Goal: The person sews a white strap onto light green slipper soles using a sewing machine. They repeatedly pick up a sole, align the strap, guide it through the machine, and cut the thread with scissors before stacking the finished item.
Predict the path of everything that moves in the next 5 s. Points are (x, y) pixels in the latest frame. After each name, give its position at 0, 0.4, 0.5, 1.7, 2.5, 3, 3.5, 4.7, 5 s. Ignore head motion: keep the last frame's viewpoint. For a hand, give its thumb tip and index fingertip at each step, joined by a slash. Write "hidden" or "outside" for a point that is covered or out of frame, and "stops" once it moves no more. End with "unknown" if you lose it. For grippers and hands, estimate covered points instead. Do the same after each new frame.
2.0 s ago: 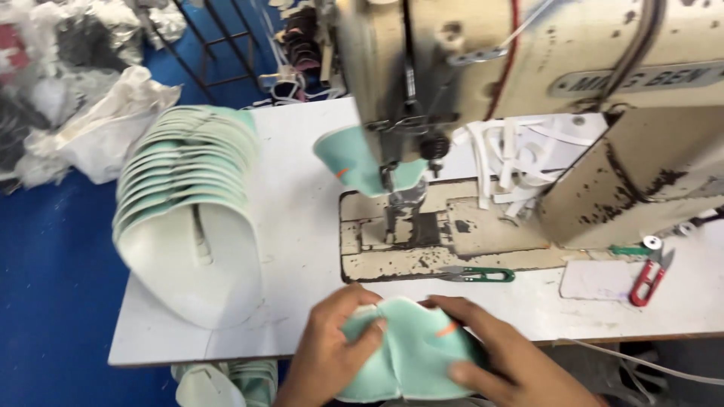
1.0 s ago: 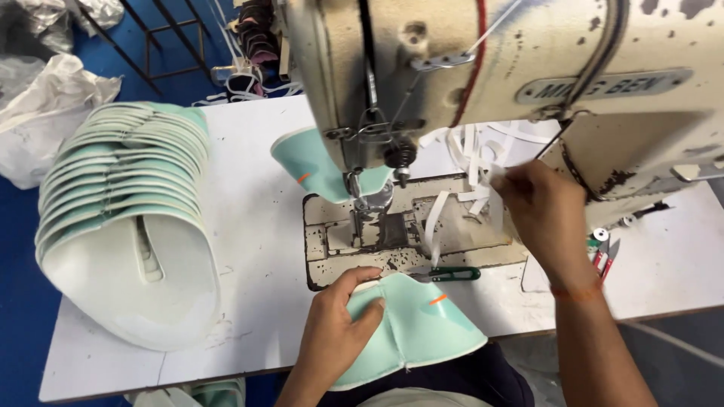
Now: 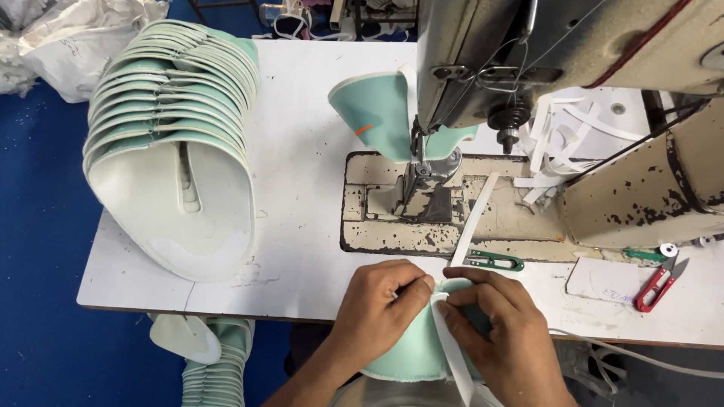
light green shoe upper with orange marks: (428, 337) (435, 333) (435, 333) (441, 350) (414, 240) (419, 231) (432, 235) (438, 237) (441, 245)
white strap: (452, 350) (456, 344) (456, 344) (456, 354) (432, 242) (431, 227) (438, 234) (421, 242) (402, 238)
left hand: (432, 281)/(429, 288) (437, 286)/(433, 286) (441, 292)/(437, 283) (446, 301)/(441, 302) (408, 181)/(407, 182) (413, 170)/(410, 171) (421, 181)/(417, 171) (408, 215)/(422, 193) (403, 205)/(410, 181)
right hand: (448, 314)/(459, 303) (449, 305)/(477, 272) (452, 305)/(479, 270) (463, 308)/(464, 294) (433, 190)/(452, 173) (430, 172)/(454, 166) outside (443, 211)/(423, 200) (448, 213)/(418, 204)

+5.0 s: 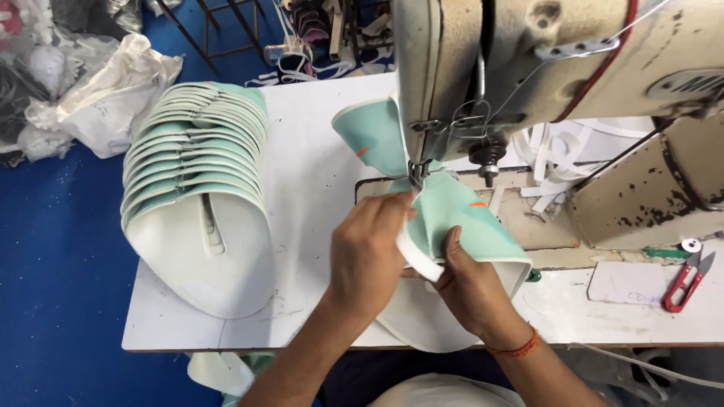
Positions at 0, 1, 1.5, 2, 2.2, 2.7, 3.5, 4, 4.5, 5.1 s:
light green shoe upper with orange marks: (450, 254) (450, 231) (445, 217) (449, 220) (435, 222) (456, 171) (437, 183) (440, 184) (442, 186) (437, 164)
white strap: (412, 251) (426, 239) (426, 225) (430, 231) (432, 223) hidden hidden hidden (431, 160) (420, 192)
left hand: (408, 220)/(412, 197) (423, 214)/(426, 195) (412, 222)/(424, 185) (414, 230)/(424, 189) (387, 190)/(378, 168) (423, 171)/(426, 196) (417, 167)/(421, 175) (418, 162)/(421, 174) (418, 161)/(423, 173) (427, 206)/(437, 211)
right hand: (455, 222)/(426, 215) (450, 189)/(425, 190) (451, 183)/(427, 195) (457, 192)/(425, 207) (503, 209)/(462, 223) (480, 179)/(521, 148) (423, 217)/(444, 161) (423, 211)/(446, 155) (436, 250)/(446, 152) (493, 198)/(521, 139)

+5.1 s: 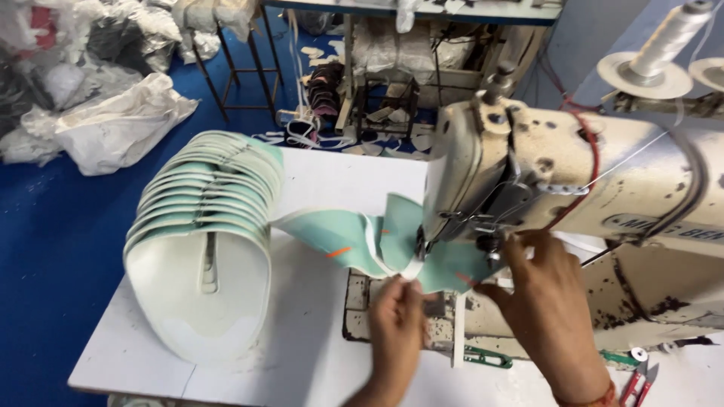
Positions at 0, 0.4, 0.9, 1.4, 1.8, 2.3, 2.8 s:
light green shoe upper with orange marks: (339, 237) (346, 227) (323, 303) (325, 308) (308, 119) (344, 139) hidden
light green shoe upper with orange marks: (436, 251) (449, 257) (449, 257) (449, 257) (449, 257) (415, 251) (406, 236)
white strap: (412, 269) (416, 269) (416, 269) (416, 269) (416, 269) (424, 262) (417, 245)
green thread snips: (480, 356) (492, 354) (469, 337) (416, 315) (443, 340) (449, 348) (455, 357)
left hand: (417, 284)/(425, 289) (385, 272)/(395, 246) (399, 299)/(393, 296) (376, 319)/(376, 314) (260, 198)/(243, 200) (421, 269)/(421, 285) (410, 259)/(415, 276)
right hand: (477, 287)/(504, 240) (494, 362)/(486, 334) (466, 346)/(465, 343) (417, 326)/(424, 347) (446, 356)/(454, 348) (446, 313)/(443, 278) (470, 318)/(429, 264)

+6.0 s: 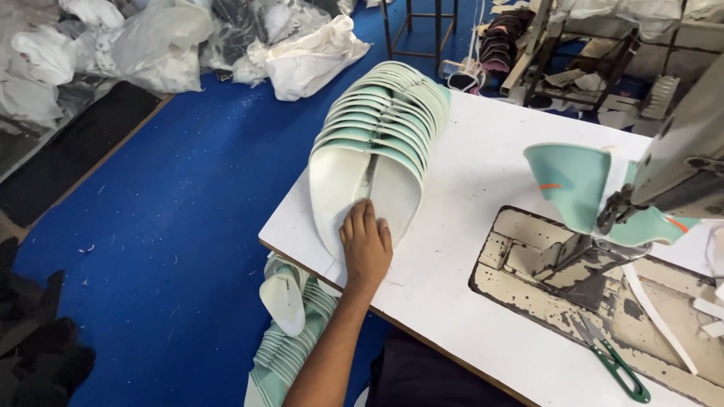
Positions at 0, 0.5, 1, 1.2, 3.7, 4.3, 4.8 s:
light green shoe upper with orange marks: (364, 201) (364, 201) (361, 205) (361, 207) (497, 324) (497, 324) (543, 369)
left hand: (384, 223)/(369, 202) (396, 233)/(373, 204) (406, 237)/(376, 201) (406, 237)/(375, 198) (105, 397)/(114, 379) (267, 270)/(263, 264) (517, 334)/(515, 315)

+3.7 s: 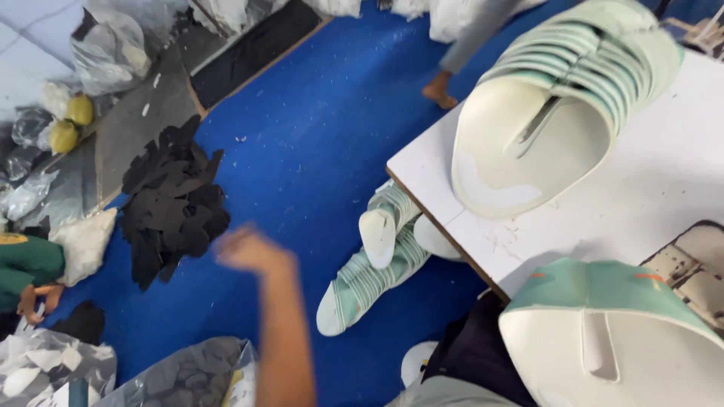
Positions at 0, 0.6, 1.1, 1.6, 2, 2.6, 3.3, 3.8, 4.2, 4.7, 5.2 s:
light green shoe upper with orange marks: (611, 339) (611, 339) (659, 401) outside outside outside outside outside outside outside outside
left hand: (226, 241)/(234, 231) (381, 188)/(379, 181) (650, 350)/(651, 332) outside outside outside outside/(713, 399) outside outside outside outside

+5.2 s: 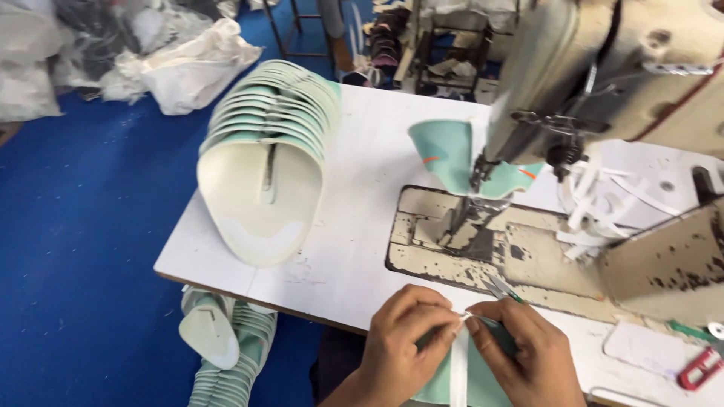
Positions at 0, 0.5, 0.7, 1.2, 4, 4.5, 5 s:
light green shoe upper with orange marks: (462, 367) (472, 377) (471, 361) (463, 259) (476, 249) (472, 250) (478, 234)
white strap: (458, 369) (478, 378) (475, 362) (469, 262) (470, 237) (468, 237) (475, 227)
left hand: (460, 325)/(455, 322) (475, 332)/(469, 324) (473, 309)/(470, 303) (461, 206)/(460, 207) unknown
right hand: (475, 330)/(480, 314) (490, 335)/(494, 324) (487, 316)/(496, 309) (477, 211)/(507, 196) (502, 220)/(478, 208) (498, 221)/(475, 207) (502, 220)/(471, 209)

